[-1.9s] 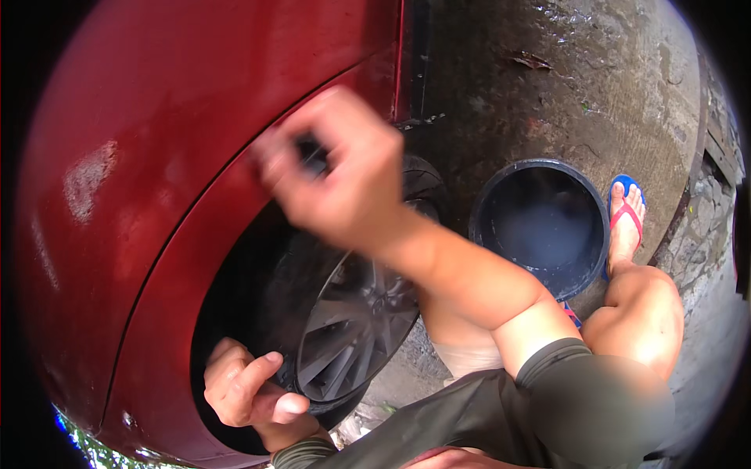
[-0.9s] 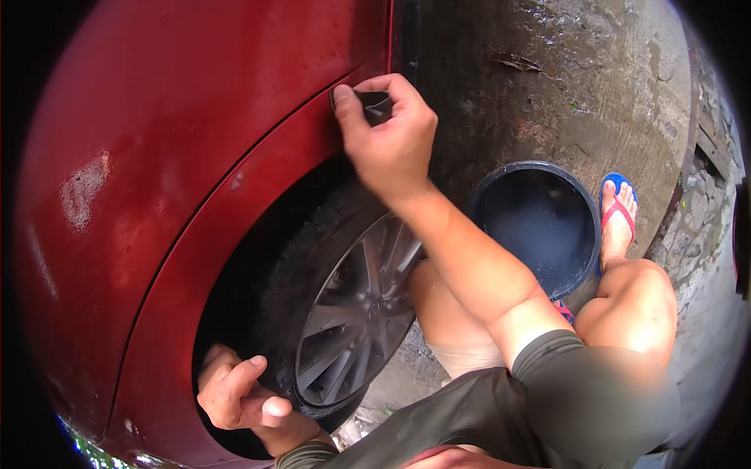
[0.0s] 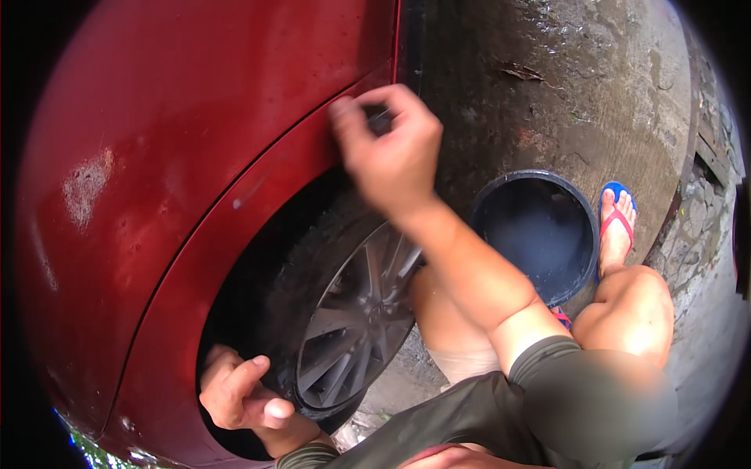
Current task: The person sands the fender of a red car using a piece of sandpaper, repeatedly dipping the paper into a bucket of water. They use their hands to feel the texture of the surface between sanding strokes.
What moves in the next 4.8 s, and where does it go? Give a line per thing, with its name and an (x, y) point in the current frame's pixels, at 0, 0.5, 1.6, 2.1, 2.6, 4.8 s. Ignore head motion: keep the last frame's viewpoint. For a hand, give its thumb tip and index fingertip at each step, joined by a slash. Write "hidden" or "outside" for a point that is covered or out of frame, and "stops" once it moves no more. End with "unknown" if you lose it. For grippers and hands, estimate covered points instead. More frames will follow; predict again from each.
dark gray sandpaper piece: (375, 118) (383, 118) (351, 147) (345, 163) (352, 169) (301, 195)
left hand: (302, 416)/(255, 360) (293, 404)/(251, 352) (295, 400)/(251, 350) (290, 404)/(250, 347) (287, 404)/(246, 351) (295, 387)/(250, 334)
right hand: (339, 107)/(352, 114) (345, 98)/(363, 107) (311, 131)/(329, 131) (317, 143)/(337, 143) (317, 152)/(338, 153) (278, 177)/(299, 177)

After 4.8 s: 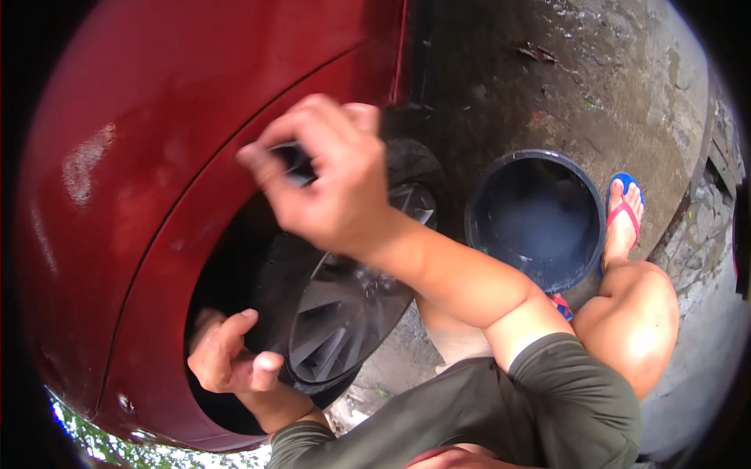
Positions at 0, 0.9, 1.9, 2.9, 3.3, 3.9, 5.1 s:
dark gray sandpaper piece: (293, 162) (296, 154) (248, 205) (350, 110) (318, 131) (294, 158) (454, 172)
left hand: (282, 367)/(239, 309) (283, 377)/(237, 318) (283, 372)/(235, 321) (256, 354)/(221, 304) (252, 355)/(219, 305) (254, 355)/(220, 305) (354, 203)/(252, 152)
right hand: (269, 144)/(292, 143) (281, 136)/(303, 118) (248, 189)/(261, 177) (291, 134)/(311, 123) (280, 145)/(287, 144) (266, 165)/(267, 148) (470, 176)/(446, 161)

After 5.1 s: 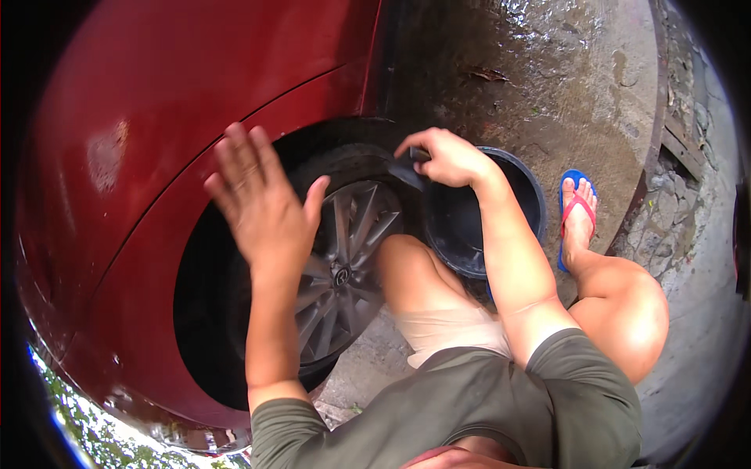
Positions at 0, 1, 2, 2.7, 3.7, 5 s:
dark gray sandpaper piece: (410, 168) (353, 131) (415, 151) (405, 97) (256, 186) (357, 88)
left hand: (327, 178)/(262, 131) (222, 247)/(138, 249) (276, 216)/(239, 152) (294, 190)/(283, 122) (274, 378)/(231, 344) (253, 292)/(235, 258)
right hand: (422, 170)/(403, 160) (356, 141)/(348, 108) (406, 152)/(411, 127) (412, 96)/(410, 80) (258, 205)/(248, 159) (341, 123)/(358, 85)

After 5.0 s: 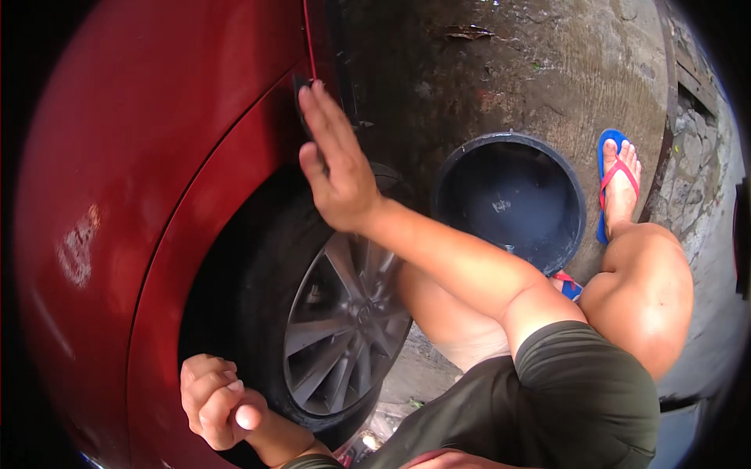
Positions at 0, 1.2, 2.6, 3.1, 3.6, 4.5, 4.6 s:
dark gray sandpaper piece: (303, 103) (321, 118) (294, 111) (306, 79) (299, 123) (294, 109) (310, 80)
left hand: (265, 432)/(233, 384) (282, 404)/(246, 343) (288, 404)/(250, 343) (287, 403)/(249, 341) (282, 401)/(245, 339) (288, 398)/(250, 337) (292, 395)/(253, 335)
right hand: (297, 159)/(303, 98) (305, 143)/(316, 80) (298, 153)/(309, 97) (304, 135)/(313, 78) (302, 156)/(308, 98) (306, 144)/(307, 86) (306, 131)/(308, 75)

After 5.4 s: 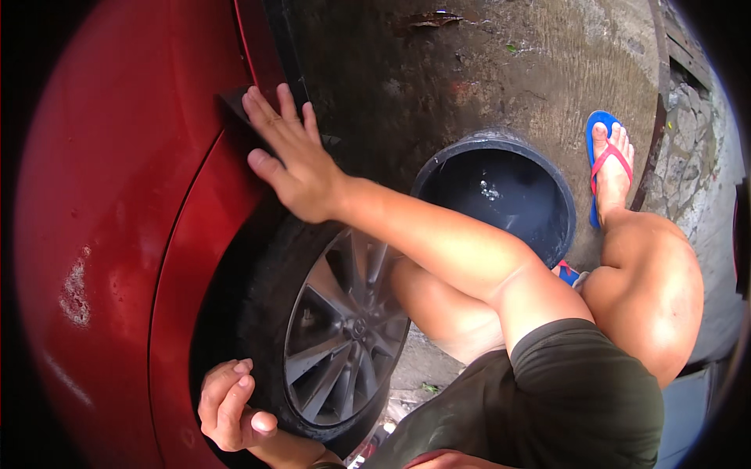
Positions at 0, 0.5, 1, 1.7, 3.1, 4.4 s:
dark gray sandpaper piece: (242, 117) (225, 146) (200, 196) (239, 123) (238, 125) hidden
right hand: (251, 182)/(250, 114) (238, 192)/(244, 125) (232, 236)/(226, 159) (248, 189)/(253, 121) (246, 189)/(252, 118) unknown

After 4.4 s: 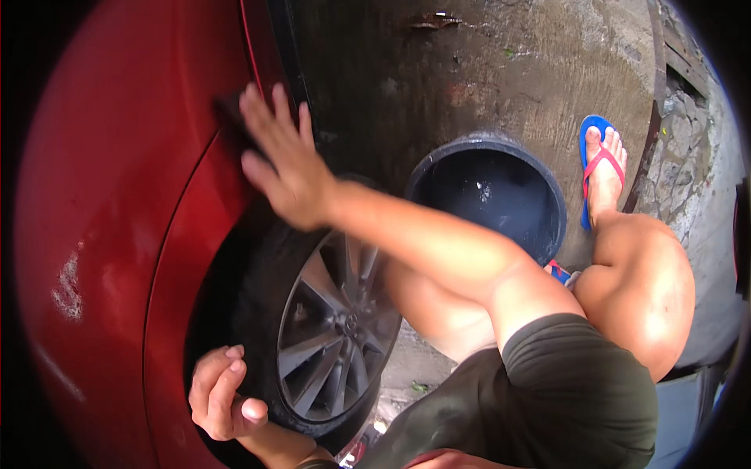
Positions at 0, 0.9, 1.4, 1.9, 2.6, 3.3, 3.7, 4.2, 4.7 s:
dark gray sandpaper piece: hidden (249, 209) (228, 146) (234, 116) (217, 185) (236, 116) (224, 188) (245, 166) (243, 129)
left hand: (270, 416)/(234, 362) (254, 414)/(222, 363) (258, 420)/(229, 363) (258, 418)/(229, 360) (260, 422)/(228, 364) (262, 417)/(232, 359) stops

